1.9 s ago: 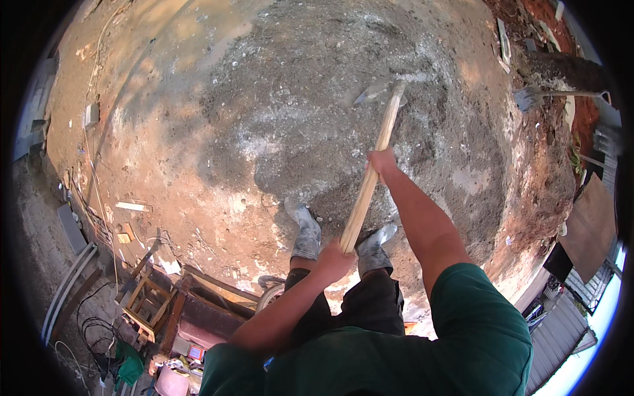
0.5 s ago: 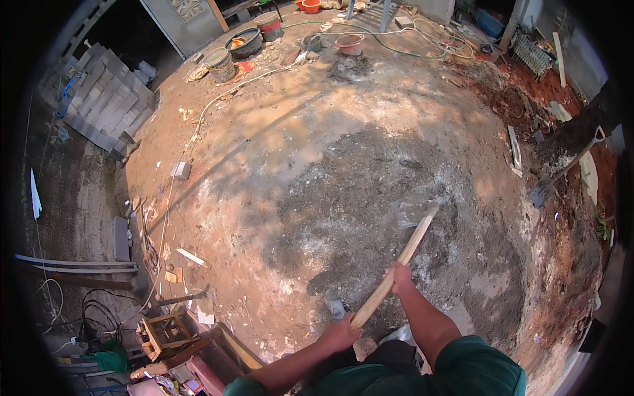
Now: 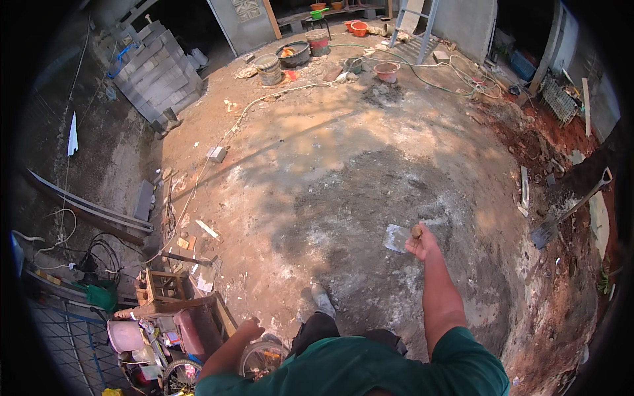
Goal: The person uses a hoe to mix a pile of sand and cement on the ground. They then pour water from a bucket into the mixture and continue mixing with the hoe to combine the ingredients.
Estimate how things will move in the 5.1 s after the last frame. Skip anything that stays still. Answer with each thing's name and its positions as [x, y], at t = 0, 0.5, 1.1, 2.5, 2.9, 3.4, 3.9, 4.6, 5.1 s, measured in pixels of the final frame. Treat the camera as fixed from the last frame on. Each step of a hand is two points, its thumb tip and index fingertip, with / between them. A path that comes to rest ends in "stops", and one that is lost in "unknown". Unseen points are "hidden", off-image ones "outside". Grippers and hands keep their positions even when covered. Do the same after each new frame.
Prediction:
left hand: [267, 330]/[260, 321] [248, 299]/[248, 294] [203, 234]/[204, 231] [209, 130]/[210, 131] [221, 119]/[222, 119] [241, 84]/[242, 85] [262, 67]/[262, 69] [281, 72]/[281, 72] [273, 65]/[274, 65]
right hand: [420, 223]/[412, 229] [407, 279]/[413, 276] [330, 253]/[331, 254] [282, 155]/[284, 157] [298, 100]/[304, 100] [280, 104]/[285, 107] [308, 71]/[312, 74] [291, 82]/[294, 86] [295, 71]/[298, 75]

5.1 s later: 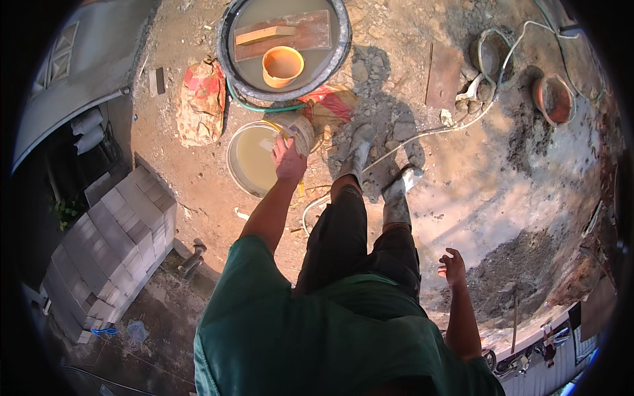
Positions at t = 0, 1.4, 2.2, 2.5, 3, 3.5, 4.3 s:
white bucket with yellow handle: [266, 155] [294, 119] [404, 128] [458, 154] [495, 199] [512, 246] [500, 310]
left hand: [297, 154]/[292, 144] [312, 136]/[304, 136] [400, 159]/[389, 152] [440, 168]/[430, 162] [488, 209]/[486, 199] [514, 250]/[516, 243] [509, 354]/[513, 350]
right hand: [444, 257]/[446, 250] [410, 331]/[414, 327] [358, 342]/[358, 340] [356, 347]/[356, 345] [342, 354]/[339, 351] [347, 341]/[345, 340] [462, 300]/[465, 292]

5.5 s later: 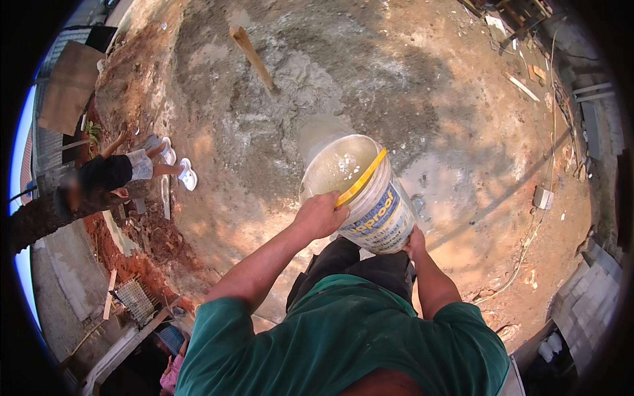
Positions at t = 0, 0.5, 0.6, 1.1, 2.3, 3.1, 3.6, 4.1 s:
white bucket with yellow handle: [359, 195] [370, 194] [370, 193] [373, 194] [380, 195] [371, 199] [386, 158] hidden
left hand: [345, 207]/[335, 206] [351, 200]/[340, 197] [350, 198]/[340, 196] [347, 192]/[339, 189] [352, 186]/[344, 182] [331, 138]/[315, 158] [430, 128]/[411, 137] [538, 260]/[528, 252]
right hand: [413, 224]/[405, 225] [425, 225]/[418, 228] [426, 225]/[418, 227] [431, 223]/[424, 226] [444, 221]/[441, 225] [434, 226]/[438, 224] [416, 337]/[410, 336] [434, 336]/[431, 335]

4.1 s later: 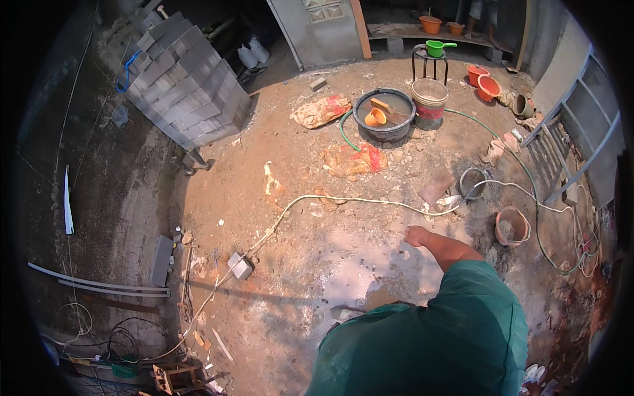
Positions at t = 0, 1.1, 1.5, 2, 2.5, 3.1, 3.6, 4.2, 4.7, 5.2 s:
white bucket with yellow handle: hidden [262, 197] [291, 171] [315, 125] [319, 109] stops
left hand: [272, 354]/[282, 361] [236, 185]/[234, 201] [270, 155]/[265, 165] [308, 120]/[301, 127] [316, 112]/[310, 116] [372, 127]/[372, 125] [370, 141]/[368, 144] [370, 112]/[374, 119] [369, 87]/[373, 93] [349, 73]/[349, 76]
right hand: [405, 243]/[409, 240] [440, 210]/[444, 209] [443, 214]/[446, 217] [412, 161]/[415, 163] [381, 129]/[387, 125] [375, 138]/[376, 139] [382, 134]/[377, 135] [384, 125]/[380, 126] [360, 85]/[358, 90] [403, 114]/[403, 113]

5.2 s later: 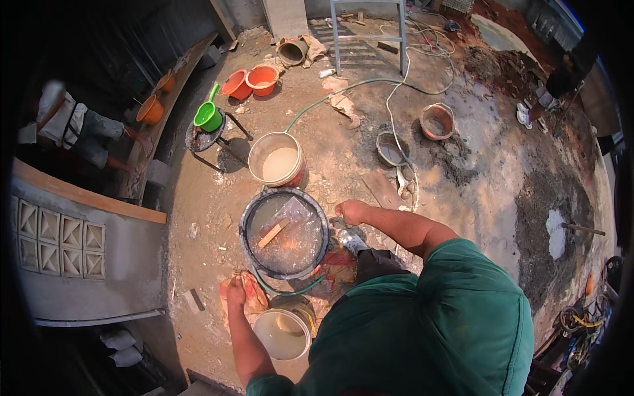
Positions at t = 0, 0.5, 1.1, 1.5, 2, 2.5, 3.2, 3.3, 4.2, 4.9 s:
left hand: [238, 276]/[238, 276] [211, 315]/[212, 321] [250, 277]/[243, 278] [306, 267]/[293, 260] [391, 186]/[378, 187] [470, 164]/[462, 167] [501, 147]/[493, 149] [509, 152]/[501, 152] [546, 147]/[542, 147] [541, 145]/[540, 145]
right hand: [346, 217]/[342, 216] [488, 270]/[487, 272] [487, 288]/[488, 291] [502, 314]/[501, 315] [480, 336]/[479, 339] [481, 334]/[480, 335] [521, 296]/[519, 297] [537, 290]/[536, 291] [534, 266]/[530, 274] [579, 227]/[577, 232]

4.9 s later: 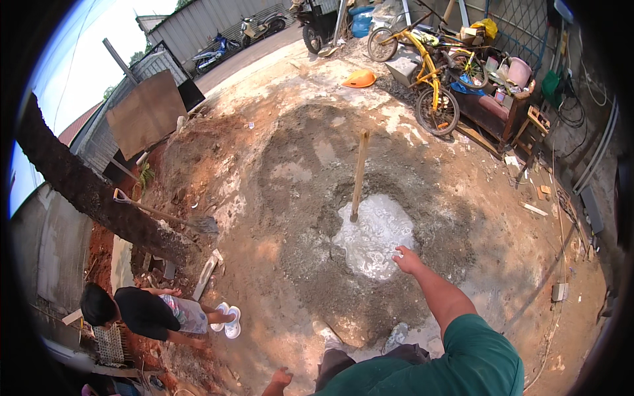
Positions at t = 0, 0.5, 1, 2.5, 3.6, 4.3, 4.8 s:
wooden-handled hoe: [360, 178] [360, 178] [362, 182] [376, 269] [375, 231] [386, 250] [361, 231]
left hand: [295, 375]/[289, 367] [284, 339]/[285, 337] [285, 360]/[286, 361] [362, 327]/[358, 322] [361, 288]/[356, 286] [349, 324]/[345, 319] [359, 285]/[354, 284]
right hand: [393, 258]/[397, 250] [397, 203]/[407, 190] [368, 135]/[370, 131] [360, 276]/[366, 275] [361, 241]/[365, 239] [356, 275]/[361, 271] [350, 240]/[352, 240]

